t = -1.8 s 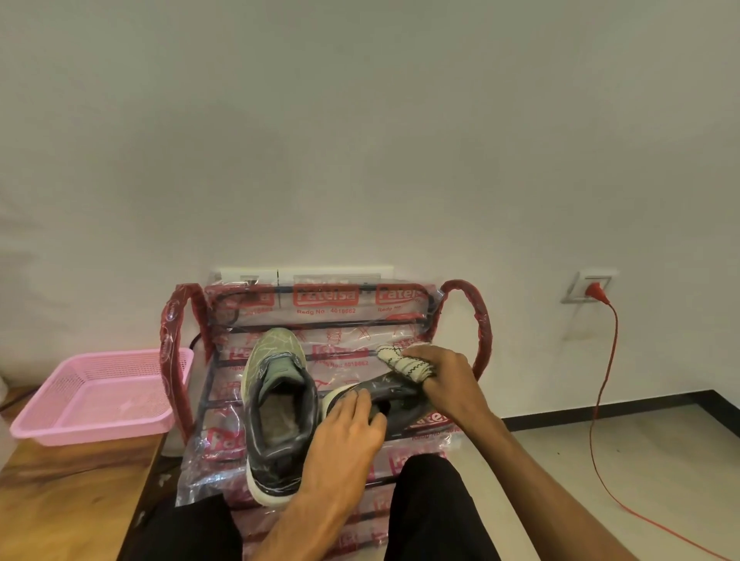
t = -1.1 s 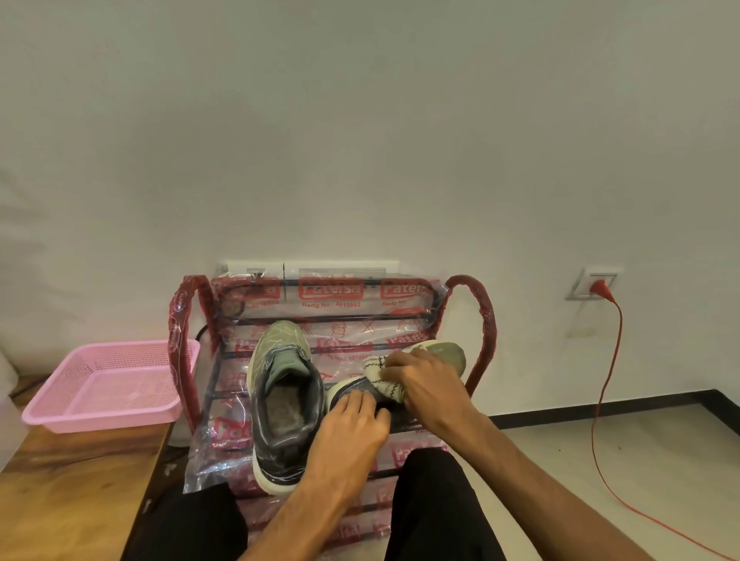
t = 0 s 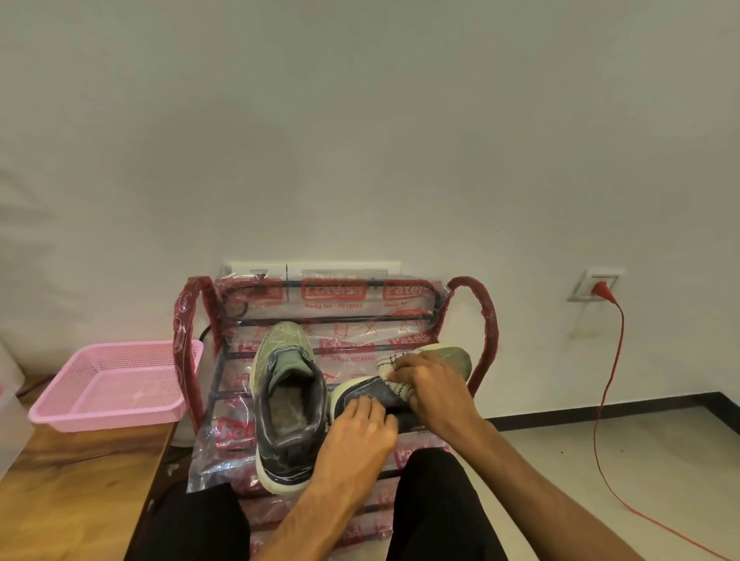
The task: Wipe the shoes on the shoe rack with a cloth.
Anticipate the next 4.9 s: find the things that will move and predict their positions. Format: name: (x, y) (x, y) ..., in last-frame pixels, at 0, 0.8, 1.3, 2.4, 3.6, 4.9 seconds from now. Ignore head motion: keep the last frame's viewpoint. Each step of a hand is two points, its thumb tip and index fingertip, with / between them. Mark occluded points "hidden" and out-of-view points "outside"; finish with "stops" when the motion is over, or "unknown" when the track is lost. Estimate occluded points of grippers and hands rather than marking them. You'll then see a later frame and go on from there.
white checked cloth: (395, 372) (409, 366) (401, 375) (395, 380) (375, 384) (399, 373)
left hand: (369, 424)/(383, 402) (368, 432)/(383, 410) (373, 425)/(387, 404) (367, 433)/(382, 407) (376, 424)/(354, 369) (361, 432)/(360, 369)
right hand: (404, 384)/(385, 365) (411, 383)/(401, 358) (406, 389)/(393, 369) (414, 446)/(390, 402) (397, 428)/(373, 397) (419, 390)/(392, 366)

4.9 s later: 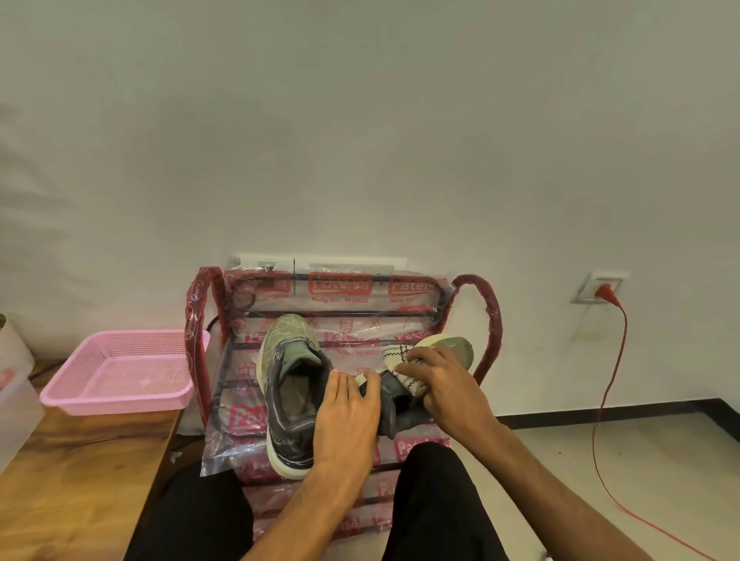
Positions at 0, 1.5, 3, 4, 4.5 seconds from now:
white checked cloth: (404, 367) (428, 311) (411, 342) (411, 324) (419, 336)
grey-green sneaker: (400, 387) (404, 339) (396, 357) (404, 348) (405, 351)
left hand: (365, 424)/(365, 362) (410, 383)/(398, 329) (396, 425)/(398, 376) (411, 407)/(411, 369) (409, 416)/(410, 371)
right hand: (423, 384)/(396, 360) (444, 343)/(431, 305) (420, 356)/(402, 338) (409, 336)/(405, 315) (420, 351)/(408, 336)

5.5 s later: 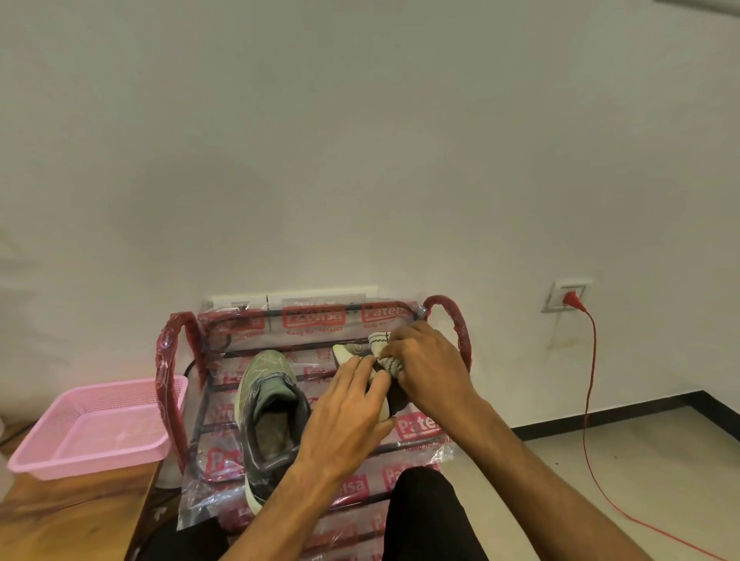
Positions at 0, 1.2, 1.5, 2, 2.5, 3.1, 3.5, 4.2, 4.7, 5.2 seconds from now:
white checked cloth: (385, 352) (376, 351) (389, 330) (413, 344) (374, 342) (360, 314) (362, 305) (365, 303) (367, 302) (353, 322)
grey-green sneaker: (372, 372) (369, 365) (369, 357) (360, 344) (347, 353) (346, 341) (346, 343) (351, 343) (355, 346) (356, 354)
left hand: (393, 428)/(384, 379) (389, 420)/(374, 369) (387, 408)/(373, 355) (371, 391)/(364, 353) (349, 432)/(358, 371) (353, 413)/(367, 366) (361, 406)/(375, 367) (355, 416)/(377, 372) (364, 425)/(384, 381) (359, 431)/(383, 389)
right hand: (382, 359)/(376, 343) (374, 346)/(373, 343) (395, 365)/(388, 334) (407, 381)/(411, 338) (383, 370)/(371, 325) (366, 354)/(357, 321) (375, 337)/(360, 313) (384, 329)/(361, 313) (386, 336)/(364, 316) (372, 340)/(357, 323)

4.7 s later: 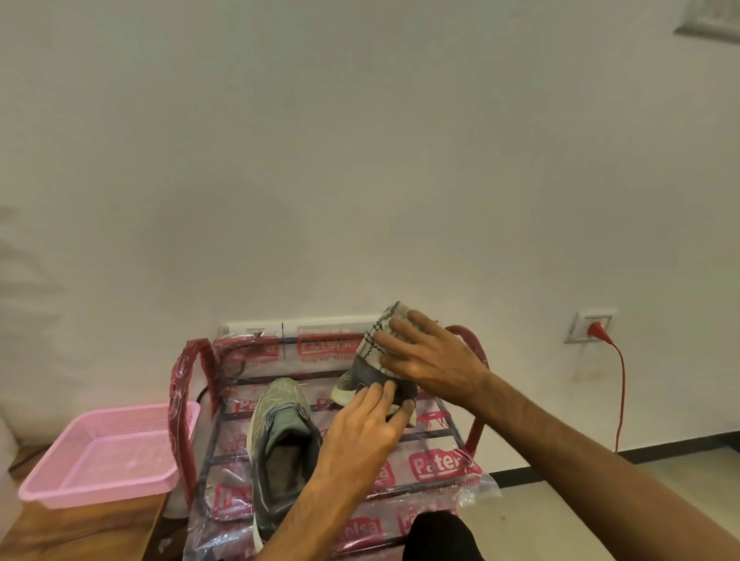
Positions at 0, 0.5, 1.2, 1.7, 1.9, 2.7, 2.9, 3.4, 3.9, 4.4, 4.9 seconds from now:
white checked cloth: (384, 333) (369, 353) (419, 385) (421, 384) (423, 385) (444, 359) (439, 373) (445, 378) (449, 401) (436, 396) (430, 399)
grey-green sneaker: (371, 379) (373, 388) (378, 383) (384, 385) (387, 385) (395, 389) (393, 404) (388, 413) (387, 413) stops
left hand: (381, 465)/(402, 418) (374, 472)/(400, 426) (350, 455)/(388, 400) (400, 435)/(403, 368) (405, 421)/(412, 363) (450, 402)/(428, 351) (440, 451)/(425, 393) (418, 490)/(441, 434) (407, 488)/(438, 424) (413, 464)/(434, 413) (415, 466)/(432, 415)
right hand: (403, 368)/(381, 347) (388, 372)/(374, 354) (422, 387)/(414, 368) (419, 387)/(412, 368) (422, 383)/(416, 367) (447, 372)/(441, 346) (442, 383)/(438, 360) (449, 386)/(443, 363) (451, 409)/(449, 379) (439, 398)/(427, 391) (430, 404)/(418, 396)

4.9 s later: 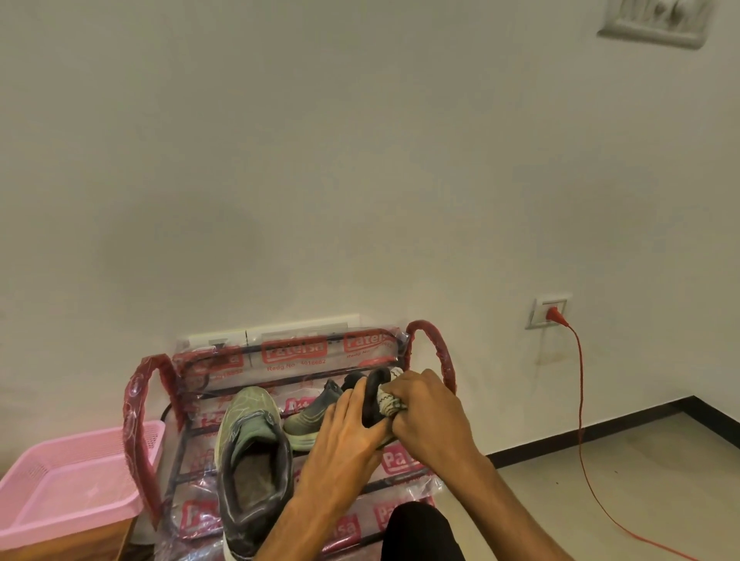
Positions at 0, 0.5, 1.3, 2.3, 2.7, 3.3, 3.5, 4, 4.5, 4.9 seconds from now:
white checked cloth: (391, 396) (412, 407) (377, 400) (378, 382) (388, 394) (388, 397) (393, 399) (428, 417) (405, 425) (394, 446)
grey-green sneaker: (347, 411) (348, 415) (337, 406) (337, 407) (340, 411) (340, 410) (342, 410) (352, 394) (345, 413) (337, 431)
left hand: (381, 462)/(394, 411) (378, 472)/(396, 421) (371, 436)/(370, 397) (376, 439)/(362, 391) (377, 440)/(365, 399) (366, 447)/(359, 399) (365, 449)/(357, 403) (364, 448)/(378, 407) (348, 476)/(373, 440) (357, 508)/(355, 475)
right hand: (391, 401)/(380, 393) (416, 410)/(402, 417) (379, 441)/(366, 400) (377, 423)/(377, 395) (388, 417)/(378, 392) (398, 411)/(381, 388) (399, 400)/(388, 388) (424, 408)/(420, 411) (410, 421)/(391, 426) (404, 451)/(390, 455)

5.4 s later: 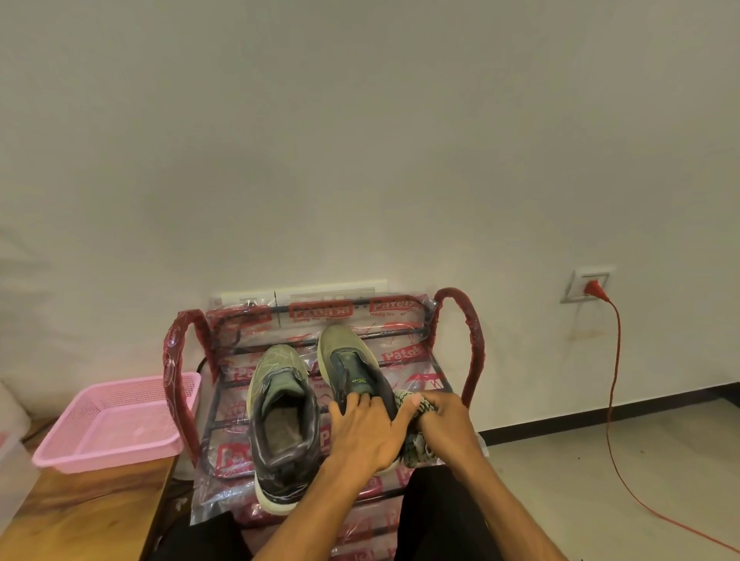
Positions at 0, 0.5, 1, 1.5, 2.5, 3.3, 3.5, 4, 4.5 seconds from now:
white checked cloth: (415, 419) (411, 420) (412, 419) (394, 373) (400, 384) (415, 389) (421, 390) (425, 375) (359, 332)
grey-green sneaker: (361, 385) (359, 396) (360, 395) (364, 396) (369, 409) (374, 405) (380, 404) stops
left hand: (413, 394)/(382, 413) (355, 389)/(365, 366) (358, 360)/(358, 357) (366, 374)/(366, 356) (363, 373)/(348, 363) (363, 400)/(361, 381) (373, 401)/(368, 378) (346, 391)/(342, 366) (327, 435)/(305, 414)
right hand: (427, 416)/(412, 423) (419, 418)/(403, 421) (419, 417)/(407, 425) (397, 389)/(375, 375) (406, 396)/(382, 381) (420, 394)/(397, 384) (424, 393)/(403, 385) (431, 375)/(412, 361) (364, 343)/(349, 311)

